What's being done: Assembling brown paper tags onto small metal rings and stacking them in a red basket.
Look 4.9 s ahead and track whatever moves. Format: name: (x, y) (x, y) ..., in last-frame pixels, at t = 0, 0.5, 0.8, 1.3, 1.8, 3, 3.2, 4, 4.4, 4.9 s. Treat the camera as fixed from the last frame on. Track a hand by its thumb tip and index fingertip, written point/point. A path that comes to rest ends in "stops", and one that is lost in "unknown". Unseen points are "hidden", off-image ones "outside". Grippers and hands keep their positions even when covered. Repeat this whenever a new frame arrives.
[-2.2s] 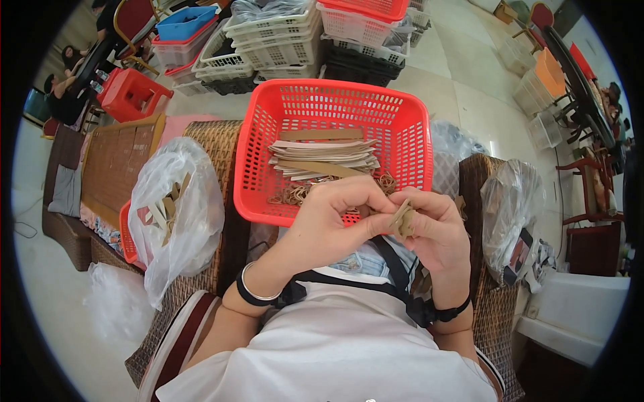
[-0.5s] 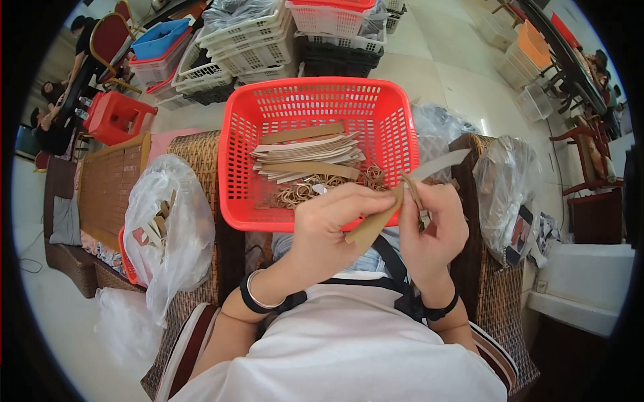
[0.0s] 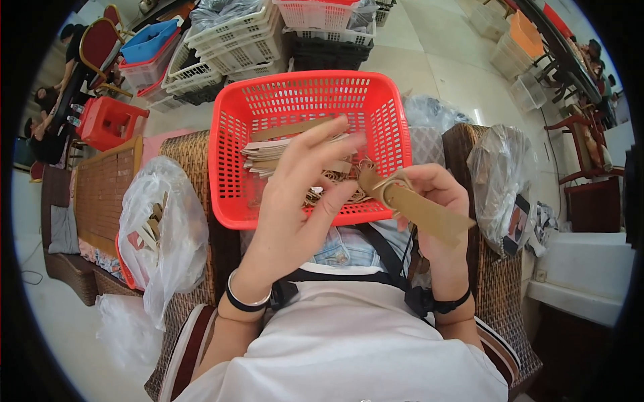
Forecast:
brown strip with metal ring: (411, 204) (397, 191) (377, 188) (384, 195) (393, 226) (437, 192) (436, 199) (436, 199) (436, 203) hidden
left hand: (357, 183)/(363, 148) (368, 206)/(369, 195) (359, 192)/(360, 179) (353, 203)/(367, 191) (373, 230)/(377, 220) (422, 208)/(422, 178) (426, 215)/(423, 205) (366, 179)/(360, 177) (325, 168)/(326, 155) (340, 168)/(338, 154)
right hand: (403, 193)/(401, 175) (407, 195)/(398, 168) (400, 199)/(402, 208) (391, 190)/(401, 202) (412, 213)/(397, 210) (452, 179)/(446, 173) (454, 184)/(449, 182) (451, 173)/(451, 175) (453, 174)/(456, 166) (369, 168)/(368, 161)

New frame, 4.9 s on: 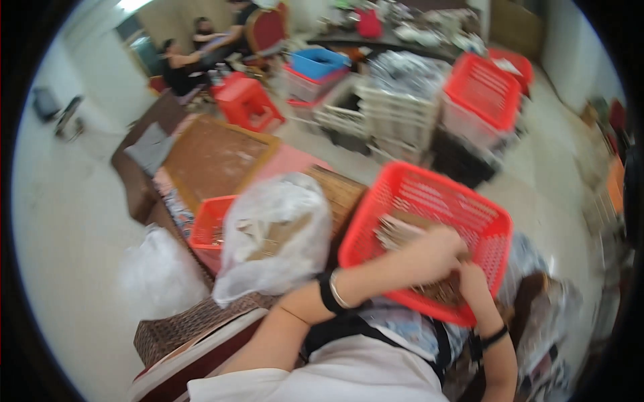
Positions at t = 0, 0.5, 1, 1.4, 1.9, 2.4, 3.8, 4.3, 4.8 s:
brown paper strip: hidden (459, 268) (467, 264) (467, 272) (475, 285) (474, 287) (471, 284) (480, 281) (474, 299)
small metal ring buckle: hidden hidden (480, 287) (478, 287) (478, 289) (478, 293) (490, 275) (496, 280) (481, 285)
left hand: (454, 267)/(456, 256) (456, 278)/(452, 269) (466, 277)/(469, 270) (465, 286)/(470, 274) (462, 284)/(466, 275) (470, 290)/(471, 285) (455, 284)/(456, 278) (460, 281)/(463, 274) (458, 283)/(476, 256)
right hand: (456, 275)/(458, 269) (459, 281)/(459, 273) (487, 294)/(484, 279) (480, 290)/(480, 275) (488, 284)/(490, 268) (483, 282)/(480, 277) (485, 282)/(491, 270) (491, 288)/(500, 277) (484, 291)/(491, 280)

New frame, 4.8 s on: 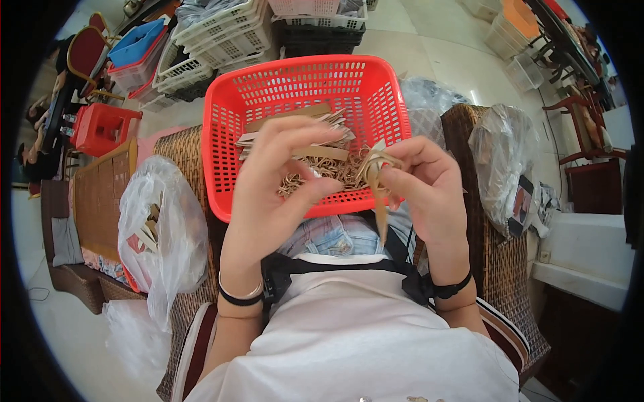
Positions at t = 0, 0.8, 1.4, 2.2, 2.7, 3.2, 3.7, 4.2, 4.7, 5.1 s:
brown paper strip: (377, 186) (402, 209) (387, 173) (386, 169) (367, 182) (385, 193) (397, 213) (432, 197) (435, 179) (438, 164)
small metal ring buckle: (376, 164) (360, 191) (403, 167) (362, 169) (367, 159) (389, 186) (397, 219) (449, 170) hidden hidden
brown paper strip: (292, 113) (292, 113) (292, 113) (292, 113) (292, 113) (292, 113) (292, 113) (292, 113) (285, 119) (328, 110)
left hand: (333, 181)/(334, 134) (363, 221)/(366, 167) (354, 193)/(360, 171) (355, 199)/(357, 174) (351, 176)/(357, 160) (356, 194)/(369, 182) (378, 219)/(379, 205) (378, 160)/(379, 158) (313, 113)/(310, 107) (319, 124)/(315, 112)
right hand: (386, 170)/(389, 151) (391, 203)/(375, 175) (394, 183)/(413, 161) (401, 167)/(392, 149) (376, 172)/(379, 185) (386, 189)/(388, 187) (412, 186)/(398, 187) (453, 153)/(456, 140) (414, 134)/(411, 129) (365, 146)/(362, 140)

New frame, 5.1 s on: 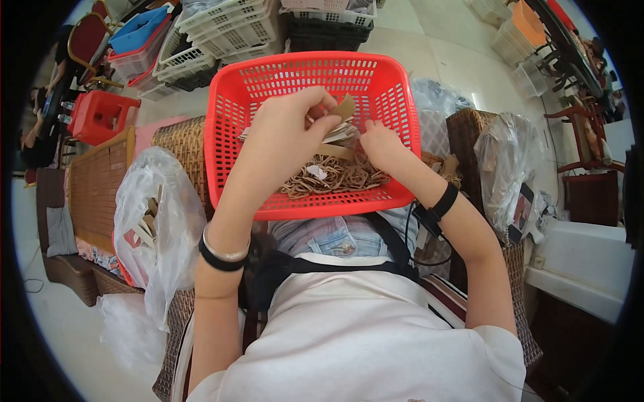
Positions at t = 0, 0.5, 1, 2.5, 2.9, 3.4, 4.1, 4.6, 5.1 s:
brown paper strip: (342, 109) (325, 142) (372, 156) (396, 201) (392, 193) (377, 173) (367, 169) (367, 170) (353, 168)
small metal ring buckle: hidden (371, 139) (387, 162) (390, 194) (380, 178) (381, 163) (369, 163) (367, 158) (362, 162)
left hand: (331, 122)/(327, 109) (317, 152)/(316, 145) (366, 168)/(366, 157) (380, 194)/(384, 188) (372, 188)/(358, 148) (368, 174)/(358, 172) (359, 175)/(348, 173) (353, 164)/(346, 165) (349, 165)/(341, 169)
right hand: (369, 146)/(367, 139) (380, 143)/(382, 138) (406, 160)/(398, 157) (397, 181)/(385, 170) (389, 182)/(383, 156) (387, 185)/(382, 158) (375, 181)/(372, 162) (380, 172)/(367, 154) (377, 171)/(370, 146)

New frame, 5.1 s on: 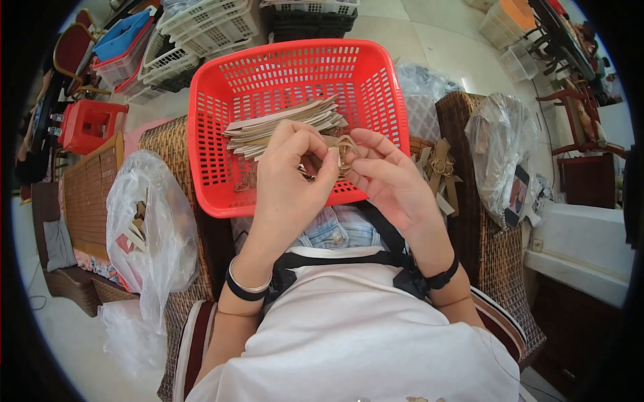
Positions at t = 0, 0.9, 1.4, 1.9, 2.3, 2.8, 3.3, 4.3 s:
brown paper strip: (334, 156) (337, 152) (360, 153) (362, 152) (384, 152) (366, 161) (402, 181) (380, 176)
small metal ring buckle: (347, 150) (350, 146) (367, 147) (378, 138) (402, 144) (390, 160) (367, 186) (376, 144)
left hand: (333, 154)/(325, 158) (334, 152)/(327, 154) (351, 157)/(341, 159) (342, 169)/(334, 172) (352, 166)/(349, 156) (351, 173)/(344, 164) (365, 155)/(374, 132) (357, 165)/(359, 154)
right hand: (362, 158)/(355, 132) (367, 152)/(359, 129) (365, 163)/(365, 149) (379, 146)/(385, 143) (395, 153)/(404, 153) (386, 164)/(398, 165) (391, 183)/(393, 175) (402, 181)/(400, 188)

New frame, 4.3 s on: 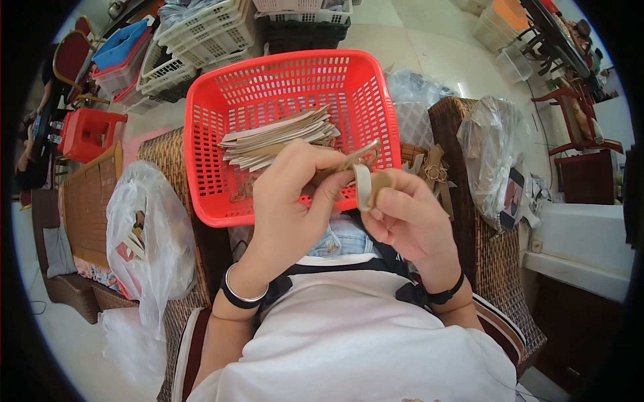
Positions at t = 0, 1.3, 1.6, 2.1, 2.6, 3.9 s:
brown paper strip: (367, 185) (395, 179) (424, 168) (428, 168) (431, 169) hidden
small metal ring buckle: (362, 154) (379, 187) (427, 169) hidden hidden hidden
brown paper strip: hidden hidden hidden (285, 123) (282, 120) (341, 169)
small metal ring buckle: hidden hidden hidden hidden (341, 150) (366, 169)
left hand: (344, 174)/(346, 164) (369, 203)/(369, 192) (360, 141)/(361, 138) (303, 121)/(297, 117) (301, 112)/(295, 116) (355, 184)/(348, 180)
right hand: (388, 189)/(387, 196) (437, 150)/(423, 151) (439, 154)/(432, 149) (397, 141)/(396, 138) (344, 151)/(344, 140) (369, 179)/(365, 165)

